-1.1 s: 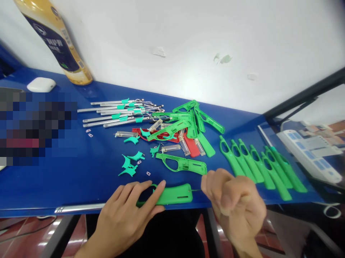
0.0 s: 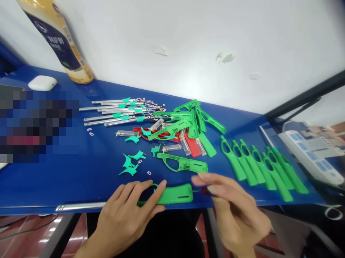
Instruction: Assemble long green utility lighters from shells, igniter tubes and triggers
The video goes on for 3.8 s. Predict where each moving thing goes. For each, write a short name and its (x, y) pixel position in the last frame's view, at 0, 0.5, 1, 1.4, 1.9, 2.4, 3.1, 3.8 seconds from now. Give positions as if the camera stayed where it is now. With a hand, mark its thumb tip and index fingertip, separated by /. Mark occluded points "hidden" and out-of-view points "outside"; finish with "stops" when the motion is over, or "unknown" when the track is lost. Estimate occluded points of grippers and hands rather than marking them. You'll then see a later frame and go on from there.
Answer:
small dark-handled screwdriver: (206, 190) (207, 194) (202, 195) (208, 193) (215, 193) (217, 189) (209, 192) (208, 193)
right hand: (210, 191)/(211, 184) (212, 192)/(211, 194) (204, 200)/(206, 197) (209, 190)/(217, 191) (213, 192)/(223, 183) (226, 194)/(217, 176) (214, 193)/(219, 187) (218, 199)/(202, 189)

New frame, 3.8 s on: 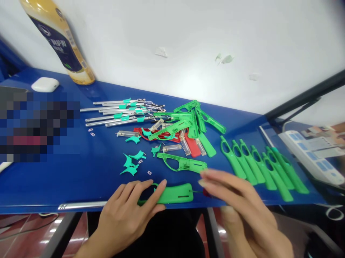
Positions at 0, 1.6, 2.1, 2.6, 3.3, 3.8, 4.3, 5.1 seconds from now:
assembled green lighter with metal tube: (167, 195) (297, 167) (292, 169) stops
small dark-handled screwdriver: (207, 192) hidden hidden hidden (238, 199) hidden hidden hidden
open green lighter shell half: (172, 130) (172, 130) (172, 130) (172, 130) (172, 128) (172, 163) (178, 189) (185, 187)
right hand: (217, 198)/(201, 188) (300, 179)/(307, 179) (306, 177)/(310, 179) (251, 161)/(249, 149) (197, 176)/(190, 170) (207, 182)/(203, 172) (197, 198)/(188, 186) (221, 192)/(214, 180)

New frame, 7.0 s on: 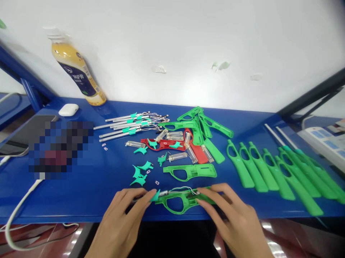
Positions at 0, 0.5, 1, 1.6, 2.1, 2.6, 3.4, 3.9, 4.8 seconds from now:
metal igniter tube with teal collar and wires: (154, 196) (152, 198) (149, 198) (150, 195) (148, 191) (145, 191) (142, 188) stops
left hand: (143, 204)/(156, 190) (145, 205)/(152, 194) (137, 211)/(152, 195) (136, 203)/(155, 189) (133, 201)/(158, 188) (133, 198)/(156, 187) (131, 195)/(154, 185) (133, 197)/(154, 186) (150, 189)/(156, 186)
right hand: (206, 203)/(198, 192) (202, 199)/(198, 194) (201, 200)/(198, 197) (200, 202)/(200, 192) (200, 199)/(197, 194) (202, 200)/(196, 197) (200, 200)/(192, 197) stops

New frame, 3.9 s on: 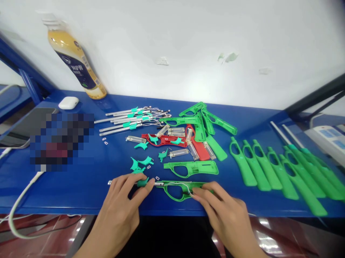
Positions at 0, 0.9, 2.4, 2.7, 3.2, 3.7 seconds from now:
teal plastic trigger: hidden hidden (176, 192) (179, 192) (178, 192) (147, 168)
left hand: (132, 191)/(154, 181) (149, 184)/(155, 181) (153, 196)/(170, 188) (158, 192)/(175, 187) (157, 192)/(175, 188) (149, 177)/(160, 169)

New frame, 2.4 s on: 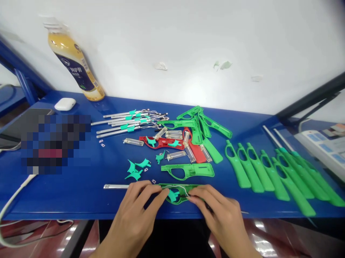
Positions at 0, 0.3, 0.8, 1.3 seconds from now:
teal plastic trigger: (173, 195) (177, 194) (175, 195) (145, 171)
left hand: (151, 199)/(168, 190) (155, 195)/(173, 190) (155, 195)/(172, 190) (147, 180)/(158, 171)

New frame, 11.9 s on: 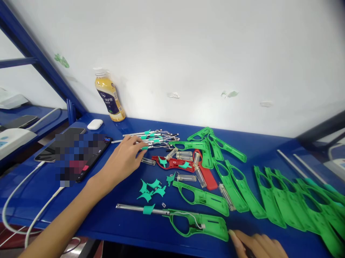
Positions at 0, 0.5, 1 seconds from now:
teal plastic trigger: (163, 162) (165, 164) (172, 228)
left hand: (147, 150)/(149, 147) (160, 159)/(159, 162) (163, 220)/(164, 228)

